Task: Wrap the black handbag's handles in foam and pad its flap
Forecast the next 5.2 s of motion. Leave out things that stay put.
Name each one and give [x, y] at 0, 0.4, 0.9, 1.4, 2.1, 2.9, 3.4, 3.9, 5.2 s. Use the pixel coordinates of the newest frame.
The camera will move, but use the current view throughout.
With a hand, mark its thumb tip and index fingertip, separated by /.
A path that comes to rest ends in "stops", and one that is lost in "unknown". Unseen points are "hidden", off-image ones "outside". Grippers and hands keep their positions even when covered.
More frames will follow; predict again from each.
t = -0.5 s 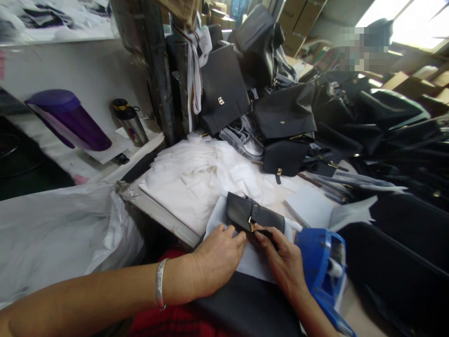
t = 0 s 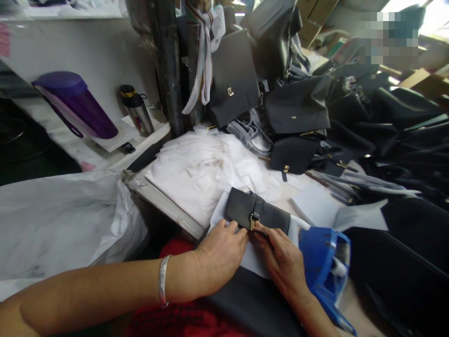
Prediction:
black handbag with buckle flap and white foam pad: [249, 251] [245, 252] [245, 251] [244, 252] [244, 250] [244, 250] [243, 250] [243, 252] [237, 251]
left hand: [240, 253]/[246, 240] [240, 256]/[242, 243] [234, 258]/[237, 247] [235, 258]/[236, 248] [232, 258]/[237, 244] [231, 258]/[235, 246] [230, 257]/[234, 246] [230, 261]/[235, 247] [212, 231]/[215, 210]
right hand: [260, 238]/[255, 228] [256, 241]/[250, 230] [252, 247]/[244, 231] [250, 249]/[242, 233] [253, 251]/[242, 234] [250, 251]/[240, 236] [247, 248]/[240, 234] [249, 255]/[238, 240] [250, 251]/[241, 235]

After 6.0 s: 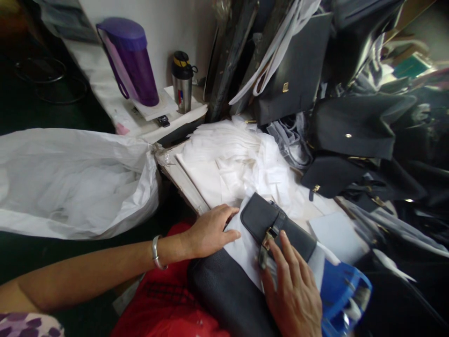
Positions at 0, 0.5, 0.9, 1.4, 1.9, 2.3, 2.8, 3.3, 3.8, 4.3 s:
black handbag with buckle flap and white foam pad: [260, 264] [258, 263] [259, 262] [257, 263] [260, 266] [259, 265] [259, 265] [259, 265] [264, 265] [273, 272]
left hand: [238, 234]/[242, 211] [240, 233]/[243, 210] [242, 233]/[245, 213] [239, 233]/[245, 215] [240, 233]/[244, 215] [239, 233]/[244, 216] [240, 234]/[245, 216] [237, 236]/[243, 214] [256, 237]/[251, 232] [266, 252]/[256, 243]
right hand: [267, 265]/[269, 242] [278, 264]/[274, 250] [282, 262]/[280, 247] [271, 267]/[264, 252] [268, 271]/[266, 248] [271, 270]/[264, 249] [276, 264]/[270, 250] [294, 287]/[313, 265] [311, 293]/[315, 275] unknown

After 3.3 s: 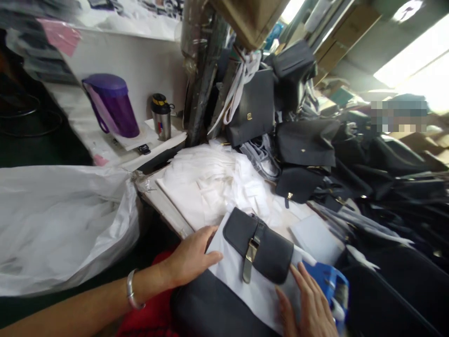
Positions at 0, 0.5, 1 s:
black handbag with buckle flap and white foam pad: [242, 279] [247, 278] [255, 283]
left hand: [218, 253]/[223, 229] [233, 250]/[232, 247] [242, 263]/[237, 257]
right hand: [277, 296]/[289, 268] [293, 299]/[295, 279] unknown

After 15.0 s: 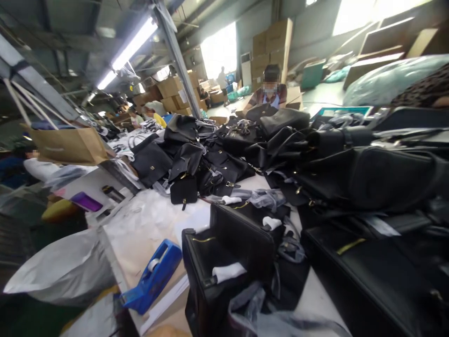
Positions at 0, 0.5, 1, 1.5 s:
black handbag with gold zipper and foam-wrapped handles: [247, 239] [256, 245] [249, 235] [234, 230]

